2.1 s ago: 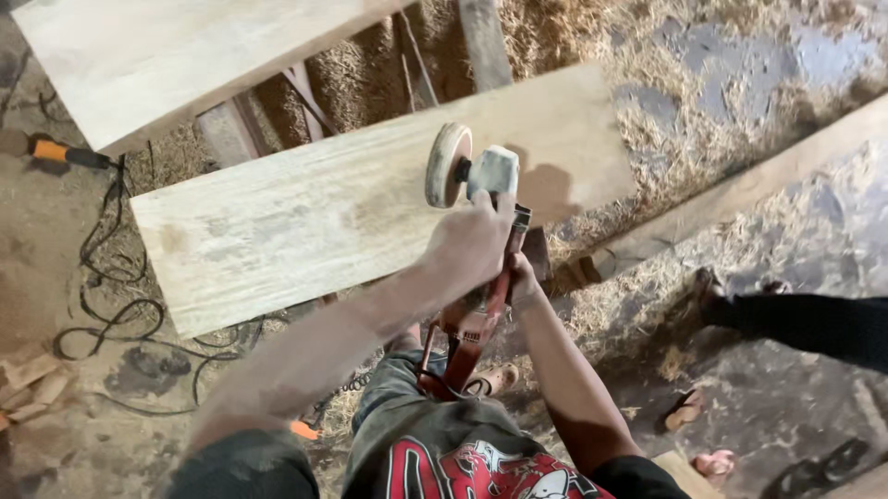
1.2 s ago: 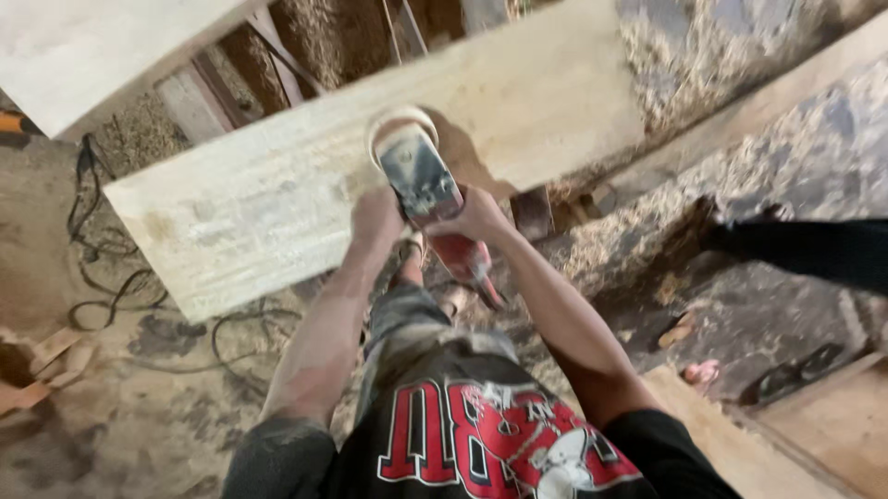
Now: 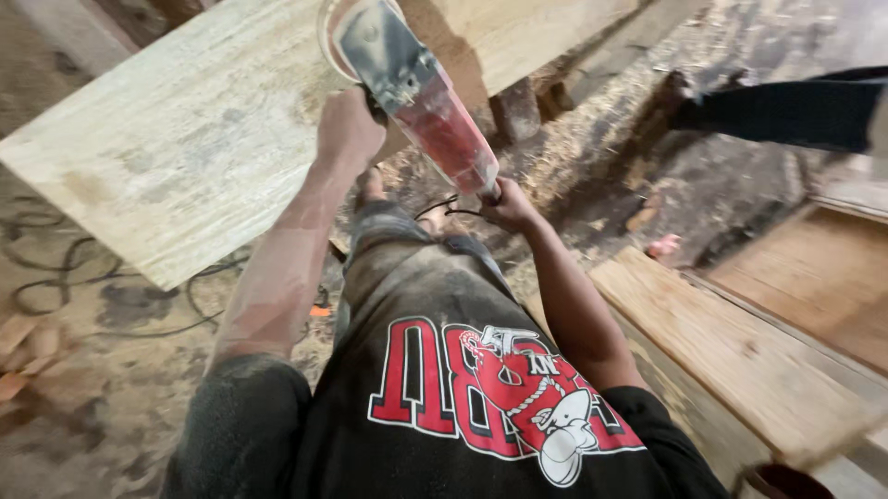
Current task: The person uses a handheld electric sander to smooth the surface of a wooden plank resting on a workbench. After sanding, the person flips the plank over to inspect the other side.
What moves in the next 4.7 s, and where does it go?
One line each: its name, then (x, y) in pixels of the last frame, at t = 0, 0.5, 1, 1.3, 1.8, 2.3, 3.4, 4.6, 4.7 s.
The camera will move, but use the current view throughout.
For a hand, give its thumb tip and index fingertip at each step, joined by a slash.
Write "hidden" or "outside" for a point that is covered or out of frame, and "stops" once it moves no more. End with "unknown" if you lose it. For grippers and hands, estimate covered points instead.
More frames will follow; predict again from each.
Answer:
red electric disc sander: (423, 104) (415, 92) (410, 93) (400, 100) (423, 88) (422, 89) (420, 99) (401, 80) (391, 79)
left hand: (376, 107)/(375, 103) (364, 102)/(362, 98) (362, 99)/(357, 96) (358, 99)/(353, 99) (373, 92)/(371, 91) (375, 85)/(369, 84) (365, 99)/(364, 116) (348, 78)/(342, 87) (338, 80)/(335, 92)
right hand: (481, 209)/(479, 192) (482, 201)/(486, 183) (473, 201)/(475, 185) (473, 193)/(466, 176) (486, 195)/(485, 180) (490, 189)/(494, 181) (466, 204)/(481, 199) (459, 184)/(470, 183) (457, 182)/(473, 182)

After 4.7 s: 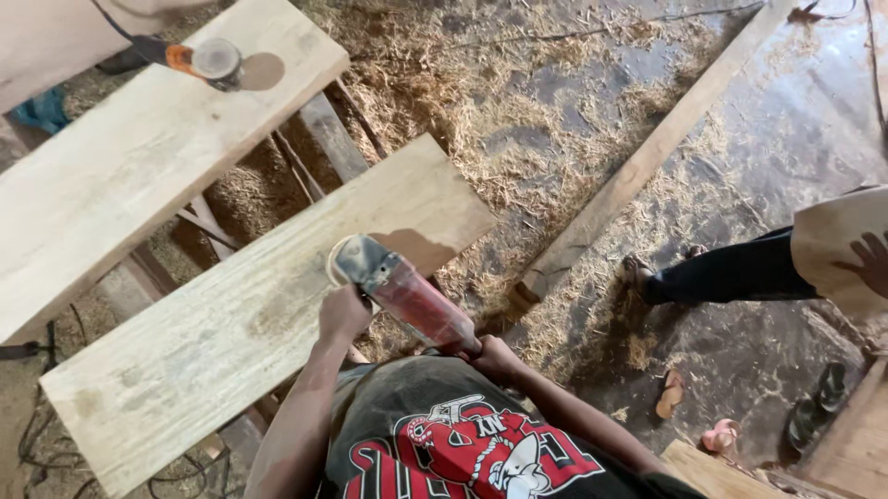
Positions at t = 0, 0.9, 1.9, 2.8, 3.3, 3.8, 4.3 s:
red electric disc sander: (402, 292) (388, 309) (386, 314) (382, 312) stops
left hand: (367, 297)/(364, 306) (356, 320)/(346, 321) (349, 329)/(342, 331) stops
right hand: (460, 359)/(474, 361) (458, 363)/(464, 350) (460, 361)/(471, 351) (458, 359)/(468, 349) stops

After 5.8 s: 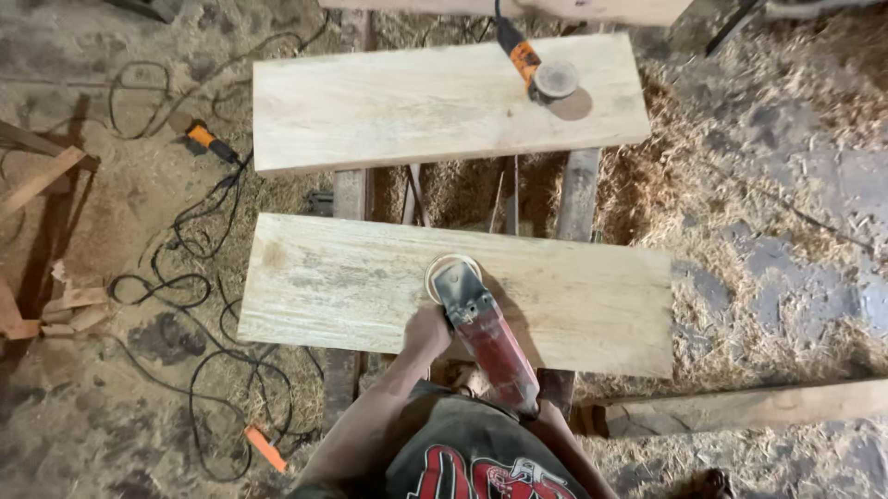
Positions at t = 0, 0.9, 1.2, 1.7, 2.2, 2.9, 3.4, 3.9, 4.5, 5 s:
red electric disc sander: (484, 333) (488, 338) (491, 334) (497, 347) (494, 331) (498, 366) (503, 356) (505, 360) stops
left hand: (446, 322)/(446, 321) (452, 320)/(451, 321) (458, 320)/(453, 316) (464, 321)/(461, 316) (456, 316)/(456, 318) (463, 351)/(461, 348) (469, 346)/(469, 341) stops
right hand: (515, 414)/(525, 406) (517, 419)/(523, 411) (513, 423)/(518, 414) (508, 421)/(513, 413) (514, 418)/(521, 408) (519, 441)/(526, 425) (515, 435)/(528, 413) (510, 446)/(515, 440) (509, 446)/(512, 434) (505, 452)/(510, 444)

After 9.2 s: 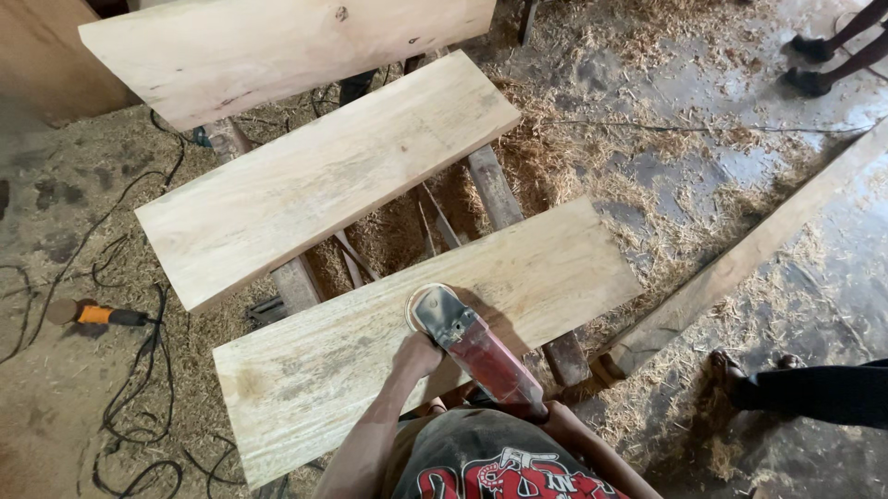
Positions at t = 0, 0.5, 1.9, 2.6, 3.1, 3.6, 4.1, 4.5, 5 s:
red electric disc sander: (473, 348) (468, 355) (483, 432) (471, 377) (473, 362) (478, 363) (475, 362) stops
left hand: (437, 350)/(434, 355) (436, 357)/(428, 357) (461, 427)/(450, 427) (439, 388)/(434, 390) (442, 360)/(438, 359) (445, 353)/(440, 355) (444, 358)/(441, 362) (434, 362)/(428, 363) (440, 358)/(436, 363)
right hand: (525, 426)/(529, 421) (524, 432)/(528, 422) (566, 477)/(560, 442) (536, 433)/(535, 417) (526, 440)/(530, 435) (523, 442)/(526, 442) (524, 433)/(530, 426) (524, 433)/(530, 422) (522, 426)/(534, 419)

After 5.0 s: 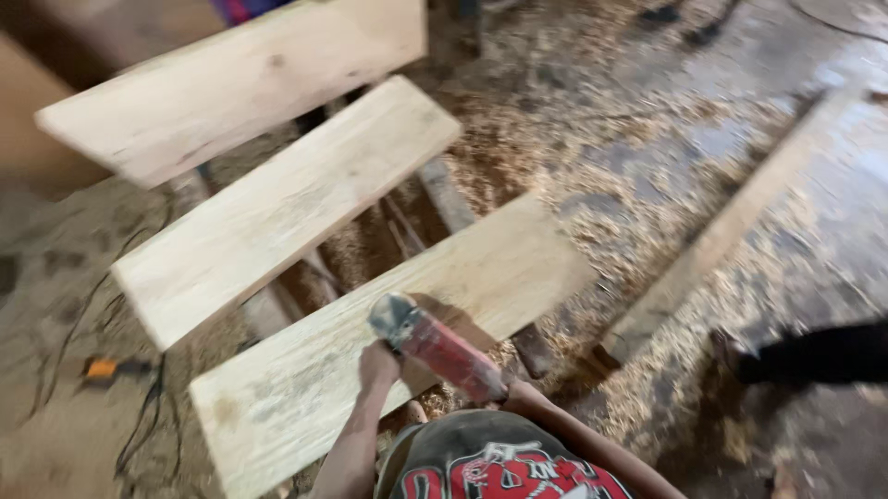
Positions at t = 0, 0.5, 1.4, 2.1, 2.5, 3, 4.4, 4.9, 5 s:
red electric disc sander: (433, 345) (440, 343) (448, 339) (475, 343) (480, 341) (468, 353) (486, 338) (526, 329) (526, 326)
left hand: (399, 349)/(397, 355) (405, 347)/(404, 351) (409, 337)/(407, 340) (437, 334)/(435, 342) (447, 330)/(444, 336) (429, 344)/(432, 357) (446, 327)/(446, 326) (486, 306)/(487, 312) (486, 305)/(487, 308)
right hand: (487, 410)/(501, 402) (497, 407)/(511, 402) (499, 414)/(513, 410) (514, 432)/(522, 432) (513, 422)/(528, 443) (516, 437)/(527, 445) (532, 437)/(539, 444) (558, 443)/(561, 445) (558, 443)/(558, 443)

